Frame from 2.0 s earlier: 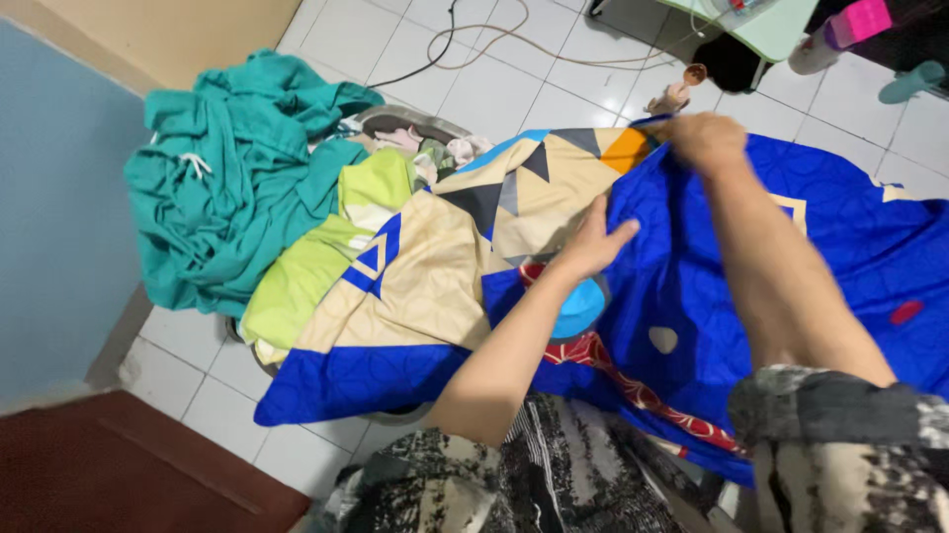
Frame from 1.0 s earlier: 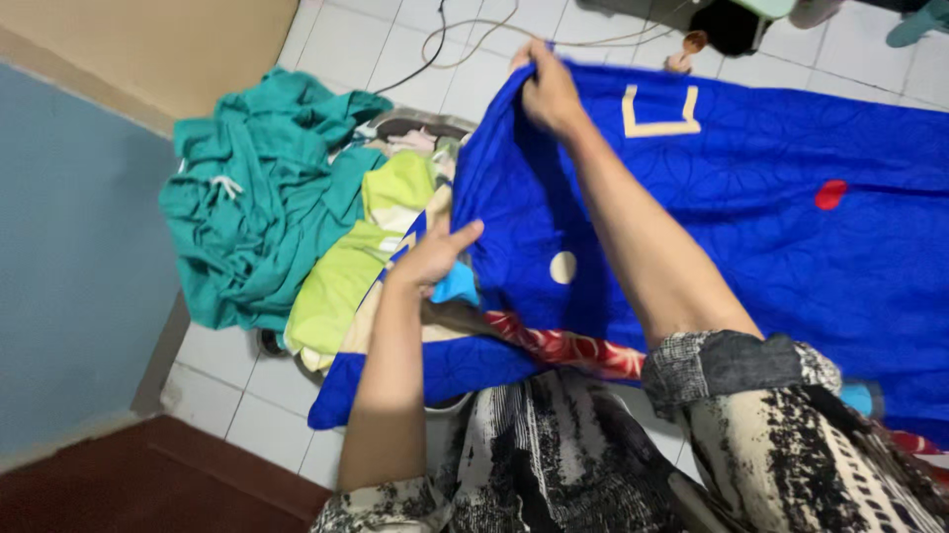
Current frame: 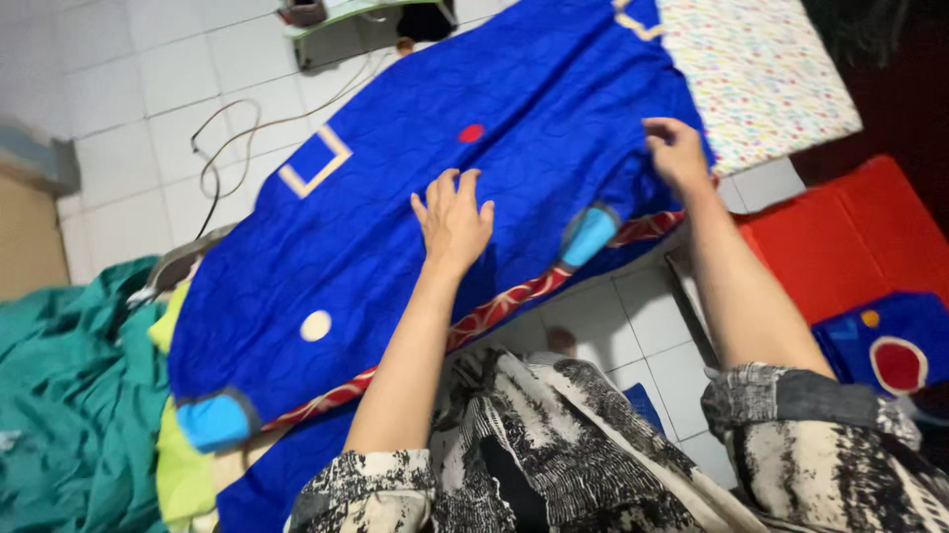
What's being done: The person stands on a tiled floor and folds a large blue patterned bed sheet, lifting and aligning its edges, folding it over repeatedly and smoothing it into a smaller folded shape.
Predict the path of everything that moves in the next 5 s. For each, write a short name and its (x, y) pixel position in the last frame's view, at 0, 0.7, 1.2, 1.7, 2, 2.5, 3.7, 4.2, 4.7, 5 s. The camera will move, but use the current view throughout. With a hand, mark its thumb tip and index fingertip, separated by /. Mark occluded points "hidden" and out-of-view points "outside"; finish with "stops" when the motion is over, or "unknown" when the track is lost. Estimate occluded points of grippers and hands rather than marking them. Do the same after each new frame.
blue patterned bed sheet: (430, 192) (391, 244) (369, 252) (343, 291) (340, 291) (338, 277) (346, 300) (344, 280) (341, 291) (338, 289)
left hand: (490, 208)/(474, 173) (620, 214)/(575, 170) (602, 201)/(553, 174) (561, 179)/(518, 128) (457, 153)/(420, 146) (447, 145)/(383, 121) (427, 105)/(406, 94) (426, 140)/(431, 144) (389, 179)/(401, 175) (404, 167)/(392, 129)
right hand: (647, 141)/(642, 127) (603, 161)/(586, 160) (561, 98)/(546, 86) (521, 82)/(517, 79) (504, 153)/(474, 126) (500, 124)/(480, 116) (419, 87)/(428, 89) (465, 99)/(465, 96) (491, 96)/(468, 48) (481, 157)/(470, 156)

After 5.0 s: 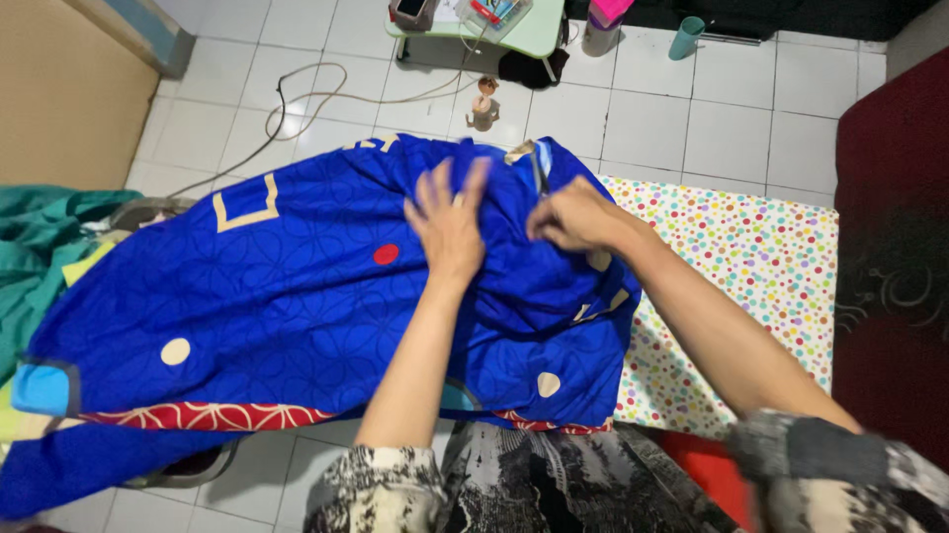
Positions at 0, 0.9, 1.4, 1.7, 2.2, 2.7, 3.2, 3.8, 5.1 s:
blue patterned bed sheet: (348, 296) (352, 298) (352, 302) (356, 304) (353, 298) (353, 297) (371, 288) stops
left hand: (469, 212)/(475, 173) (530, 257)/(544, 227) (536, 270)/(546, 245) (541, 221)/(557, 189) (590, 243)/(580, 241) (602, 230)/(592, 206) (603, 68)/(610, 22) (611, 244)/(597, 241) (576, 320)/(575, 315)
right hand: (544, 237)/(534, 230) (586, 242)/(582, 200) (622, 250)/(605, 229) (628, 242)/(606, 213) (654, 215)/(658, 207) (643, 246)/(650, 228) (656, 94)/(644, 98) (671, 126)/(689, 105) (703, 93)/(701, 87)

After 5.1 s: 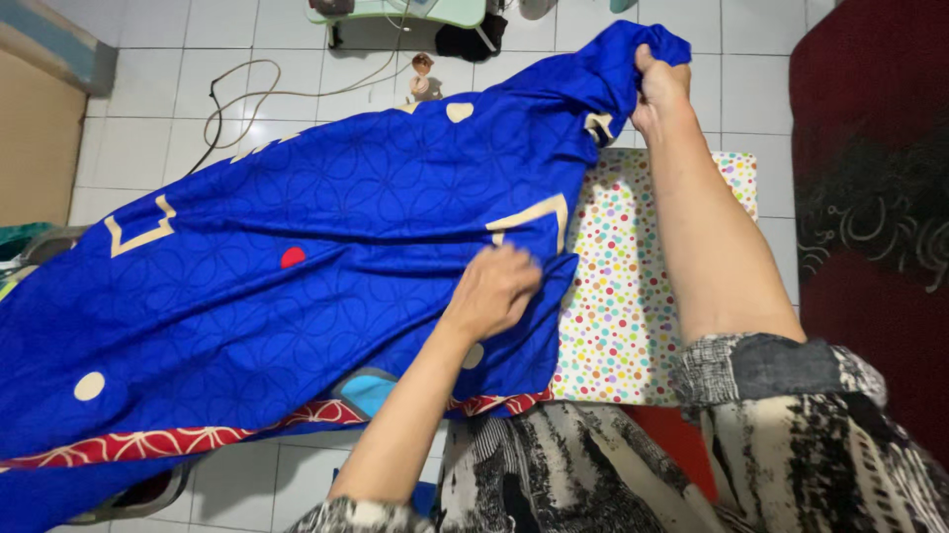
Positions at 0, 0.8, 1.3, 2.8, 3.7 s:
blue patterned bed sheet: (311, 274) (306, 275) (307, 266) (340, 220) (309, 266)
left hand: (525, 290)/(524, 286) (542, 277)/(513, 250) (530, 303)/(498, 284) (538, 321)/(528, 311) (542, 388)/(542, 363)
right hand: (636, 44)/(634, 37) (575, 123)/(605, 132) (538, 158)/(536, 159) (576, 295)/(576, 303) (532, 325)/(504, 332)

